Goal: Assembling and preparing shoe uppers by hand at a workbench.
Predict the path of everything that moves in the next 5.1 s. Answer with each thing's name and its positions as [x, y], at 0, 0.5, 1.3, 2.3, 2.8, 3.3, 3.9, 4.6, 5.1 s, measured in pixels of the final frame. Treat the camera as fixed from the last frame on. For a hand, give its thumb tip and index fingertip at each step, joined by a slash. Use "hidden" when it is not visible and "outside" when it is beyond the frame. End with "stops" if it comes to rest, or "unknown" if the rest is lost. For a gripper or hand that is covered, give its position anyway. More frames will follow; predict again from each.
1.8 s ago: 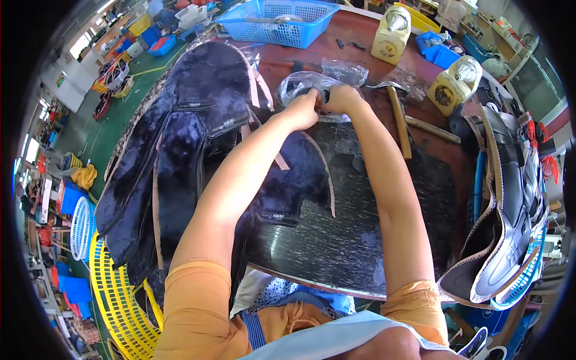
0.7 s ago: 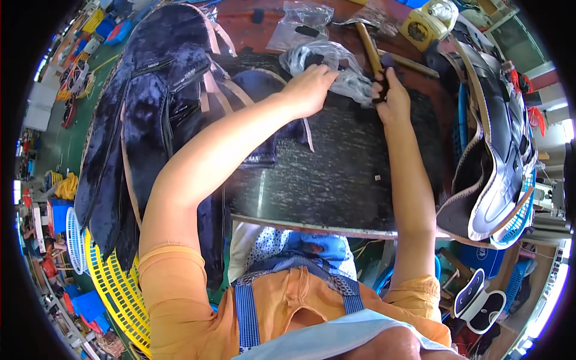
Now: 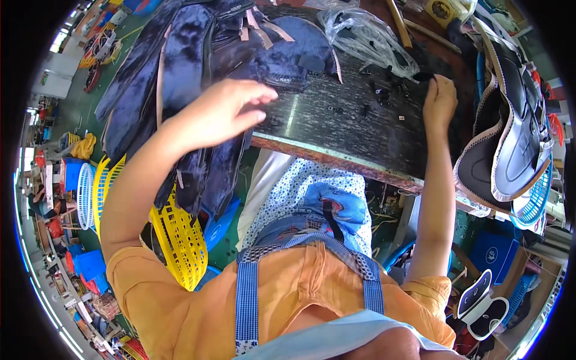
stack of fur-lined shoe uppers: [184, 49] [184, 49] [190, 67] [178, 77] [325, 252] [286, 279] [231, 279] stops
black fur-lined shoe upper: hidden hidden hidden hidden hidden [308, 258] [307, 231] [284, 226] [302, 242]
small black zipper slider: hidden hidden hidden hidden hidden hidden [307, 224] [311, 218] [314, 214]
left hand: [262, 116]/[274, 96] [210, 159]/[207, 126] [178, 34]/[166, 30] [141, 32]/[152, 28] [284, 234]/[282, 149] [255, 270]/[262, 231] [217, 261]/[236, 238] [268, 225]/[270, 208] [297, 238]/[297, 225]
right hand: [432, 80]/[434, 71] [341, 103]/[345, 99] [187, 57]/[189, 63] [166, 50]/[165, 49] [307, 279]/[302, 255] [365, 270]/[367, 268] [310, 230]/[307, 218] [272, 233]/[270, 220] [329, 206]/[321, 201]

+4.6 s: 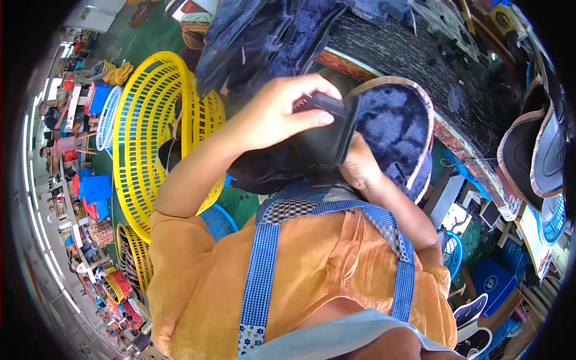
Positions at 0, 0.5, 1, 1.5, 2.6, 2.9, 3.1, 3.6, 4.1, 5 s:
black fur-lined shoe upper: [337, 135] [361, 147] [365, 147] [364, 153] [379, 139] [378, 144] [377, 147] [379, 156] [393, 165] [371, 174]
small black zipper slider: [369, 134] [378, 123] [385, 123] [376, 132] [392, 140] [393, 141] [393, 142] hidden hidden [378, 172]
left hand: [326, 121]/[334, 104] [358, 140]/[360, 126] [364, 139]/[357, 132] [368, 131]/[371, 122] [386, 140]/[384, 134] [387, 141]/[385, 137] [388, 141]/[386, 137] [389, 148]/[390, 144] [380, 171]/[381, 167] [370, 174]/[374, 165]
right hand: [318, 146]/[319, 133] [396, 119]/[387, 113] [394, 117]/[389, 111] [405, 128]/[400, 114] [398, 80]/[395, 50] [387, 85]/[387, 69] [395, 93]/[394, 79] [408, 126]/[412, 119] [410, 157]/[402, 132] [390, 172]/[374, 136]

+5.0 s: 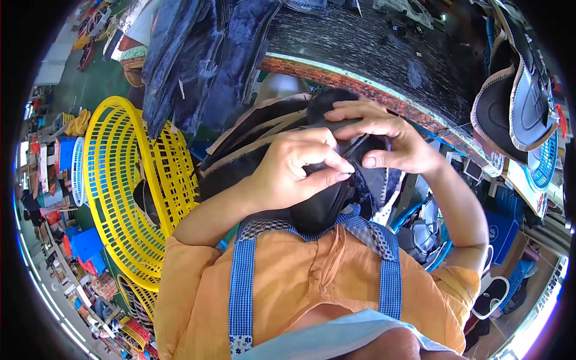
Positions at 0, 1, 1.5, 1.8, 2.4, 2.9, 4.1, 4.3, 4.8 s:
black fur-lined shoe upper: [344, 180] [340, 186] [339, 185] [341, 185] [339, 189] [339, 189] [333, 175] [339, 174] [348, 172]
small black zipper slider: [351, 175] [334, 155] [332, 150] [330, 157] [336, 160] [340, 163] hidden hidden [348, 172]
left hand: [342, 180]/[344, 170] [330, 157]/[327, 148] [324, 151]/[324, 143] [327, 152]/[328, 145] [331, 162]/[328, 155] [339, 168]/[331, 160] [348, 127]/[345, 126] [352, 127]/[349, 130] [357, 126]/[351, 127]
right hand: [363, 173]/[338, 137] [344, 186]/[345, 166] [342, 183]/[342, 153] [343, 180]/[332, 125] [343, 177]/[329, 88] [344, 178]/[328, 91] [350, 149]/[355, 143] [355, 141]/[361, 133] [355, 164]/[352, 161]

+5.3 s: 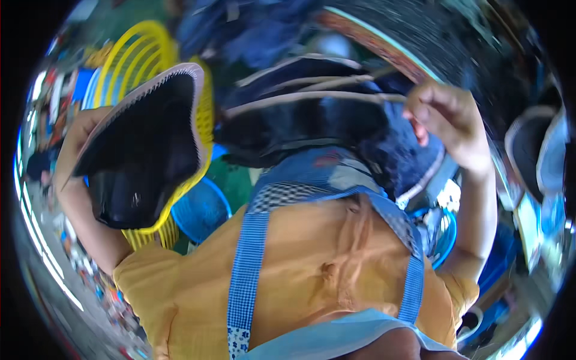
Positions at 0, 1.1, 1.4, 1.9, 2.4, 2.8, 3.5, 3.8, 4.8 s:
black fur-lined shoe upper: [144, 148] [156, 127] stops
black fur-lined shoe upper: [333, 130] [298, 128] [292, 125] [360, 132] [375, 125] [363, 129] [363, 142] [366, 135] [385, 133]
small black zipper slider: hidden hidden hidden hidden hidden [392, 87] [391, 99] [379, 101] [402, 129]
left hand: [134, 111]/[144, 97] [234, 151]/[250, 130] [288, 131]/[281, 106] [362, 117]/[349, 95] [377, 100]/[364, 86] [377, 105]/[367, 91] [386, 106]/[383, 95] [375, 101]/[371, 96] [395, 137]/[391, 124]
right hand: [415, 105]/[413, 117] [325, 137]/[327, 132] [285, 161]/[289, 136] [392, 101]/[385, 101] [456, 25]/[461, 24] [417, 58]/[406, 68] [400, 99]/[398, 113] [424, 184]/[426, 149] [425, 80]/[421, 63]

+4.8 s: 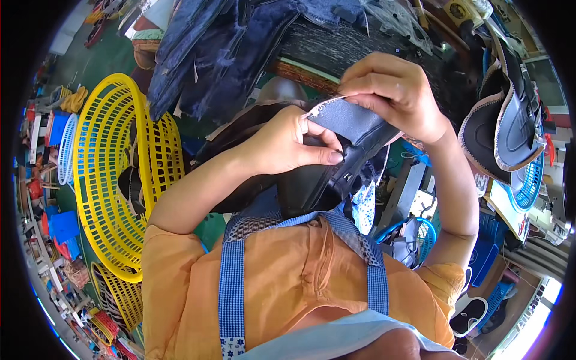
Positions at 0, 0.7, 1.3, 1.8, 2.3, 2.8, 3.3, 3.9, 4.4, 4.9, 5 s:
black fur-lined shoe upper: [333, 162] [336, 168] [342, 177] [334, 175] [325, 186] [325, 180] [325, 180] [327, 184] stops
small black zipper slider: [344, 155] [332, 163] [342, 179] [336, 176] [321, 152] [319, 144] [322, 150] [324, 155] [326, 155] stops
left hand: [338, 164]/[334, 153] [327, 170]/[326, 163] [335, 182]/[334, 175] [330, 179]/[328, 173] [316, 154]/[315, 150] [315, 146]/[315, 141] [319, 151]/[319, 145] [319, 155]/[318, 150] [323, 157]/[320, 153] stops
right hand: [353, 109]/[346, 95] [375, 144]/[369, 134] [361, 165]/[355, 154] [361, 158]/[342, 134] [342, 172]/[337, 154] [335, 168]/[336, 150] [335, 159]/[338, 144] [338, 162]/[341, 148] stops

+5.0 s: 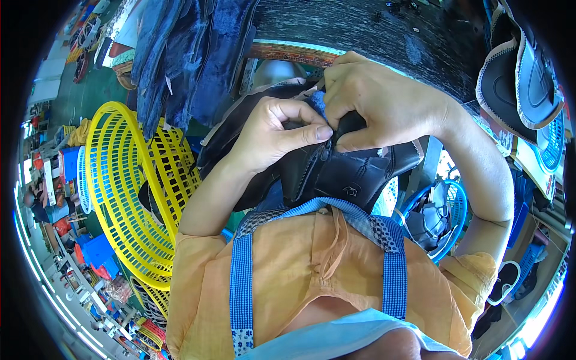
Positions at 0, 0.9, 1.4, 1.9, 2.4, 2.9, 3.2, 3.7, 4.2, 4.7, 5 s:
stack of fur-lined shoe uppers: [234, 121] [234, 121] [234, 121] [234, 121] [267, 144] [304, 98] stops
black fur-lined shoe upper: [337, 168] [330, 163] [334, 160] [269, 130] [118, 234] [147, 204] stops
black fur-lined shoe upper: hidden hidden hidden hidden [272, 162] [266, 161] [246, 158] [319, 147] [328, 140] [319, 153] [318, 153]
left hand: [328, 137]/[325, 132] [323, 110]/[326, 115] [328, 113]/[327, 112] [230, 120]/[231, 104] [97, 236]/[86, 221] [238, 206]/[247, 182] [238, 159]/[231, 146] [303, 141]/[298, 130] [316, 124]/[306, 118] [322, 127]/[317, 120] [326, 125]/[313, 122]
right hand: [343, 145]/[344, 129] [326, 133]/[325, 125] [329, 162]/[328, 154] [373, 103]/[376, 123] [314, 112]/[296, 96] [283, 164]/[282, 146] [250, 182]/[257, 171] [367, 66]/[362, 66] [377, 16]/[379, 10] [329, 91]/[324, 97] [329, 95]/[324, 97]

